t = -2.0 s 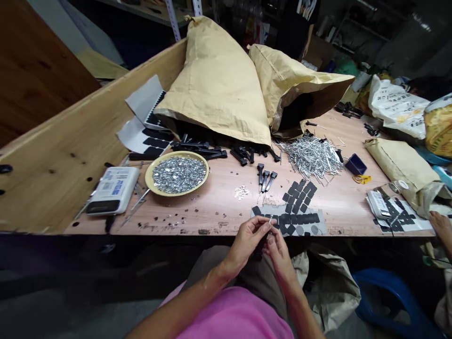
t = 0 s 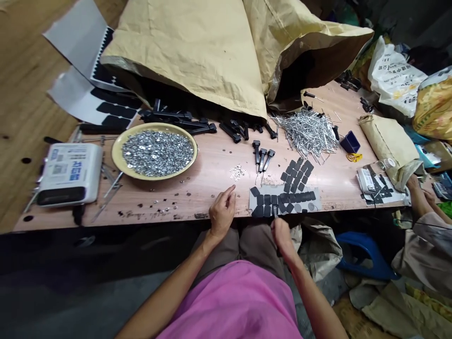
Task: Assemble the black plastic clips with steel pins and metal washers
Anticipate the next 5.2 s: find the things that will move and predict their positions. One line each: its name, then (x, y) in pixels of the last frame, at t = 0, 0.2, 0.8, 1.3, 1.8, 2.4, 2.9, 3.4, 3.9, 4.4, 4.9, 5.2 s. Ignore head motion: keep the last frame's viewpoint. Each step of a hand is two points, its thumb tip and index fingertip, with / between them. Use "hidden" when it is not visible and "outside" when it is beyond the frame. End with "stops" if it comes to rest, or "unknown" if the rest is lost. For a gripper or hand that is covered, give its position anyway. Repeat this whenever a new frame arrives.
black plastic clip with steel pin: (276, 229) (277, 238) (282, 240) hidden hidden hidden hidden hidden hidden hidden hidden hidden
black plastic clip with steel pin: (268, 160) (268, 160) (268, 160) (268, 160) (275, 155) (223, 192) (218, 214) (232, 216) (240, 208) (238, 216) (252, 199) (254, 199)
left hand: (233, 194)/(235, 187) (232, 194)/(235, 186) (232, 195)/(234, 186) (259, 173)/(258, 175) (272, 162)/(270, 159) (229, 180)/(231, 178) (232, 178)/(226, 168) (253, 183)/(254, 183) (258, 190)/(260, 187) (261, 191)/(263, 186) (261, 194)/(263, 192) (259, 196)/(264, 195)

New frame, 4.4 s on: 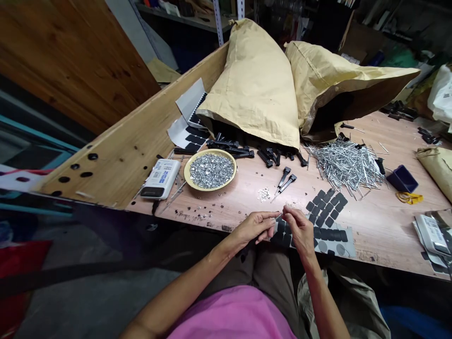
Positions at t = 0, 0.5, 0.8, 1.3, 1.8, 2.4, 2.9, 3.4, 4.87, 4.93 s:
black plastic clip with steel pin: (254, 241) (271, 227) (273, 226) (276, 231) (276, 229) (276, 231) (276, 231) (276, 230) (280, 236) (279, 236)
left hand: (280, 220)/(284, 215) (280, 223)/(283, 222) (278, 225)/(283, 224) (284, 228)/(288, 230) (280, 226)/(286, 224) (284, 225)/(284, 235) (284, 227)/(282, 234) (281, 226)/(280, 232) (286, 232)/(279, 243) (286, 233)/(278, 244)
right hand: (285, 215)/(281, 209) (285, 217)/(281, 217) (285, 220)/(280, 220) (290, 224)/(284, 222) (289, 221)/(285, 224) (286, 223)/(285, 227) (285, 223)/(283, 225) (284, 222)/(281, 224) (287, 231)/(282, 234) (288, 230)/(282, 235)

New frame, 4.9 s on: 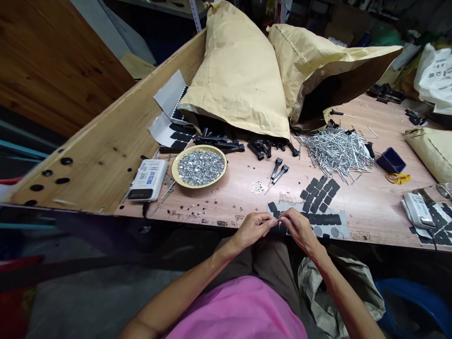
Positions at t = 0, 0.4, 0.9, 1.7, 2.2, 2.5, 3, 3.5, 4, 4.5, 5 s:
black plastic clip with steel pin: (274, 224) (281, 226) (281, 251) (299, 251) (293, 261) (288, 267) (298, 279) hidden hidden hidden hidden
black plastic clip with steel pin: (281, 173) (281, 173) (281, 173) (281, 173) (281, 173) (281, 173) (281, 173) (283, 173) (232, 196) (233, 216) (236, 225)
left hand: (280, 221)/(273, 232) (281, 212)/(280, 218) (289, 232)/(289, 234) (247, 207)/(253, 202) (245, 205)/(250, 199) (246, 205)/(249, 199) (257, 202)/(261, 196) (280, 178)/(280, 177) (239, 184)/(246, 187) (243, 203)/(244, 190) (253, 202)/(253, 203)
right hand: (282, 218)/(278, 223) (291, 218)/(287, 227) (281, 240)/(273, 243) (289, 244)/(286, 253) unknown

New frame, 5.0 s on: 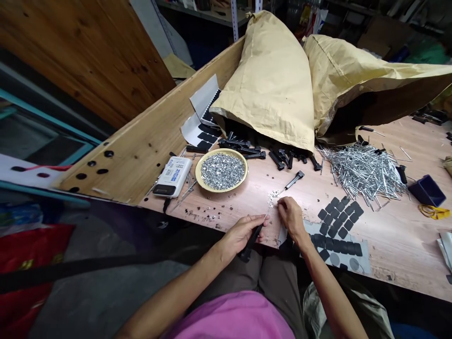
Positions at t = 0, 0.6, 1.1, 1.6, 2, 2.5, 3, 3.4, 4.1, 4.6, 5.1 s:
black plastic clip with steel pin: (251, 242) (276, 233) (282, 235) (290, 244) (293, 250) (294, 247) (293, 244) (295, 242) (302, 278) (326, 294) (311, 293)
left hand: (270, 219)/(269, 218) (289, 227)/(289, 223) (294, 231)/(293, 224) (297, 245)/(298, 242) (297, 250)/(297, 257) (293, 245)/(300, 245) (292, 243)/(298, 242) (294, 238)/(298, 240) (312, 246)/(309, 244) (275, 230)/(277, 219) (256, 218)/(253, 204)
right hand: (279, 204)/(276, 206) (293, 221)/(298, 219) (295, 229)/(295, 226) (299, 241)/(293, 238) (305, 254)/(291, 248) (303, 246)/(294, 242) (302, 229)/(299, 249) (301, 237)/(299, 237) (304, 253)/(294, 252) (326, 279)/(320, 288) (303, 266)/(301, 280)

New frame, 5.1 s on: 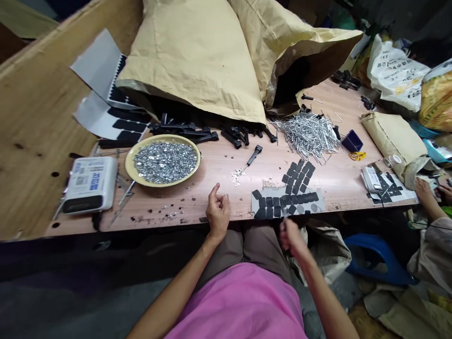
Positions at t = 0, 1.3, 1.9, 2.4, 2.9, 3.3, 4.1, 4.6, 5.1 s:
black plastic clip with steel pin: (254, 155) (261, 149) (223, 212) (224, 219) (239, 198) (247, 193) (249, 192) stops
left hand: (225, 196)/(218, 184) (255, 156)/(256, 154) (232, 188)/(232, 180) (240, 183)/(237, 189) (251, 181)/(251, 187) (253, 184)/(252, 187) (259, 184)/(258, 191) stops
right hand: (278, 221)/(278, 230) (322, 233)/(319, 234) (246, 172)/(244, 173) (244, 174)/(248, 173) (252, 179)/(255, 177) (254, 188)/(247, 188) (260, 189)/(250, 187) (260, 186)/(253, 185) (259, 186)/(254, 187)

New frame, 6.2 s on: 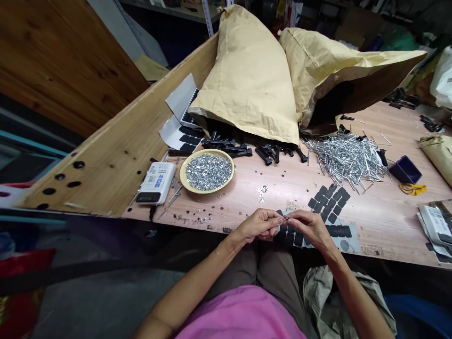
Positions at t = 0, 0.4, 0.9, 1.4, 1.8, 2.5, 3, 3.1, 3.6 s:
black plastic clip with steel pin: (280, 221) (281, 222) (282, 224) (282, 226) (283, 228) (286, 237) (310, 268) (315, 266) (293, 264)
left hand: (286, 220)/(283, 227) (288, 222)/(286, 226) (289, 224)/(286, 229) (286, 227)/(286, 231) (286, 228)/(288, 234) (292, 215)/(291, 217) (276, 228)/(281, 226) (262, 216)/(267, 212) (256, 213)/(261, 209)
right hand: (287, 220)/(283, 221) (288, 221)/(287, 222) (290, 223)/(286, 223) (292, 229)/(286, 228) (288, 228)/(287, 231) (287, 233)/(281, 231) (308, 256)/(303, 263) (315, 257)/(308, 263) (303, 257)/(300, 270)

